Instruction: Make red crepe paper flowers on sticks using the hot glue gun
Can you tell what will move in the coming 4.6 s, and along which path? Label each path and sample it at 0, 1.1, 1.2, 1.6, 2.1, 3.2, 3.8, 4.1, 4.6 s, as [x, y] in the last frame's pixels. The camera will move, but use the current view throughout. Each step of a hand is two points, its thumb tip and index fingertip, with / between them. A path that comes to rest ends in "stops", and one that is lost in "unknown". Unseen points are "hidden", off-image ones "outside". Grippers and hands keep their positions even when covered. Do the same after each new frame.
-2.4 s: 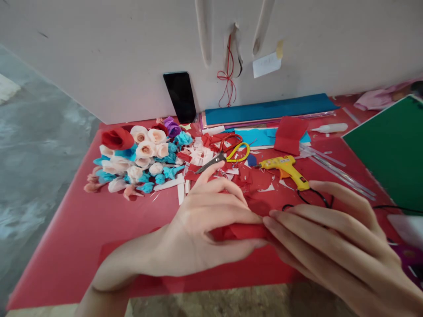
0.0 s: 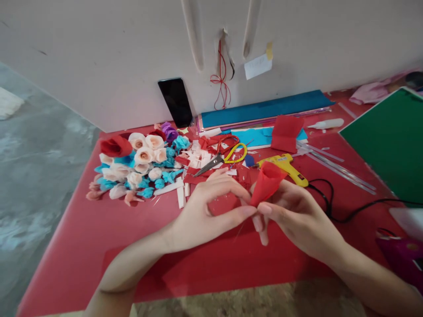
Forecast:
red crepe paper flower on a stick: [266, 183] [266, 190] [265, 190] [265, 190] [263, 188] [248, 171] [248, 171] [251, 171] [261, 181]
left hand: [255, 210]/[249, 210] [251, 213]/[238, 219] [252, 212]/[237, 216] [251, 212]/[242, 218] [250, 210]/[238, 216] [239, 191]/[232, 198] [239, 189]/[233, 197] [242, 193]/[237, 197] [256, 206]/[253, 205]
right hand: [258, 207]/[257, 203] [252, 227]/[255, 210] [252, 226]/[254, 210] [265, 214]/[277, 218] [292, 193]/[292, 189] [264, 191]/[264, 194] [266, 186]/[253, 193] [265, 194]/[263, 202] [240, 219]/[248, 231]

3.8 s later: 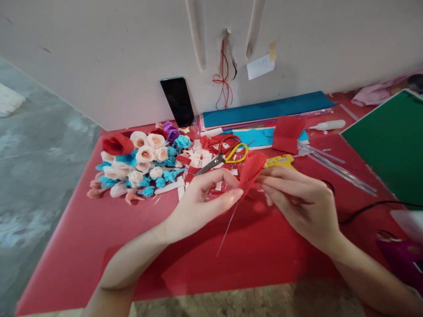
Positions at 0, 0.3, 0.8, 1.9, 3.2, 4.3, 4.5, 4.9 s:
red crepe paper flower on a stick: [251, 171] [254, 171] [264, 181] [366, 244] [343, 209] [320, 191] stops
left hand: [242, 189]/[236, 196] [245, 192]/[239, 196] [259, 206]/[256, 204] [248, 206]/[255, 209] [251, 216]/[254, 214] [249, 219]/[252, 220] [247, 218]/[250, 220] [248, 217]/[247, 220]
right hand: [269, 186]/[256, 193] [268, 194]/[267, 201] [242, 218]/[251, 230] [261, 204]/[267, 214] [252, 220]/[258, 222] [251, 228]/[256, 229] stops

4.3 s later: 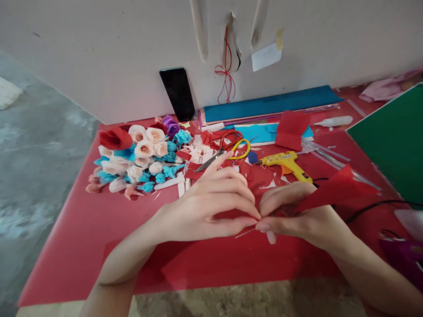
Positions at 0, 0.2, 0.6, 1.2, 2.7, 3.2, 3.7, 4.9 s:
red crepe paper flower on a stick: [334, 190] [332, 189] [330, 190] [339, 190] [313, 289] [305, 287] [322, 289] [350, 278]
left hand: [254, 219]/[257, 220] [252, 218]/[254, 220] [253, 216]/[252, 220] [251, 212]/[252, 220] [262, 222]/[260, 222] [256, 219]/[258, 221] [261, 221]/[263, 221] [251, 201]/[254, 207]
right hand: [256, 229]/[261, 229] [254, 228]/[261, 231] [254, 228]/[260, 230] [254, 228]/[261, 232] [274, 225]/[274, 230] [271, 222]/[272, 226] [281, 227]/[277, 231] [264, 209]/[268, 213]

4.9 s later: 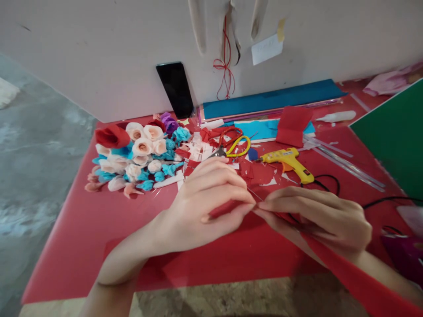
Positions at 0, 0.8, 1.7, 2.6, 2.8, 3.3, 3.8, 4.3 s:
red crepe paper flower on a stick: [357, 282] [315, 189] [271, 204] [251, 193] [248, 193] [247, 196] stops
left hand: [251, 200]/[254, 206] [241, 183]/[255, 160] [258, 208]/[259, 200] [201, 191]/[199, 198] [182, 217]/[192, 212] [179, 226]/[184, 224] [177, 227]/[182, 226] [173, 230]/[182, 231]
right hand: [264, 208]/[268, 212] [246, 204]/[256, 219] [275, 177]/[269, 179] [259, 221]/[254, 211] [256, 221]/[253, 212] [253, 218]/[254, 213] stops

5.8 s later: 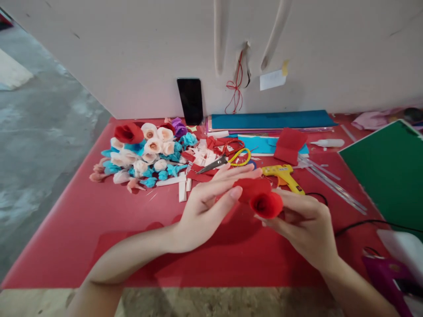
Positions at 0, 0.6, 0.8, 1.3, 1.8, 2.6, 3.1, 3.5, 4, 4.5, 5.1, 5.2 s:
red crepe paper flower on a stick: [267, 205] [259, 208] [258, 209] [249, 192] [254, 195] [248, 203] [239, 217] [245, 220] [246, 225] [246, 227] [248, 223] [248, 221]
red crepe paper petal: [250, 188] [250, 198] [248, 200] [259, 193] [264, 195] [259, 207] [249, 214] [249, 219] [247, 224] [247, 227] [249, 223] [250, 220]
left hand: [241, 191]/[264, 178] [247, 215]/[264, 196] [252, 218]/[264, 193] [250, 205]/[253, 196] [242, 200]/[258, 185] [258, 231]/[253, 214] [243, 229]/[261, 209] [251, 232]/[252, 232] [250, 231]/[251, 234] [255, 232]/[257, 236] [250, 232]/[257, 232] [252, 228]/[257, 220]
right hand: [256, 214]/[257, 210] [253, 210]/[262, 223] [253, 211]/[271, 227] [250, 217]/[255, 218] [258, 212]/[260, 222] [253, 222]/[258, 233] [250, 230]/[261, 237] [254, 235]/[262, 237] [262, 237]/[265, 240] [264, 238]/[264, 239] [264, 236]/[268, 238] [263, 232]/[268, 236]

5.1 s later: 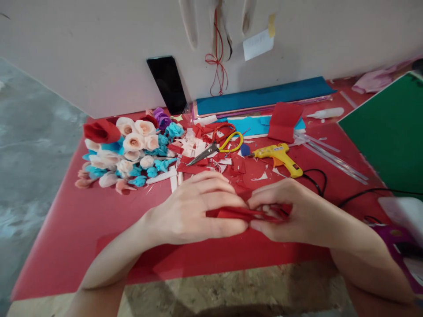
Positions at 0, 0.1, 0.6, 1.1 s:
red crepe paper flower on a stick: [235, 213] [235, 210] [234, 207] [214, 198]
red crepe paper petal: [236, 212] [237, 209] [235, 205] [219, 198]
left hand: [237, 222]/[243, 222] [239, 218]/[243, 209] [238, 213]/[239, 212] [216, 206]/[222, 204]
right hand: [253, 225]/[259, 225] [251, 221]/[258, 224] [250, 218]/[245, 215] [281, 151]/[285, 149]

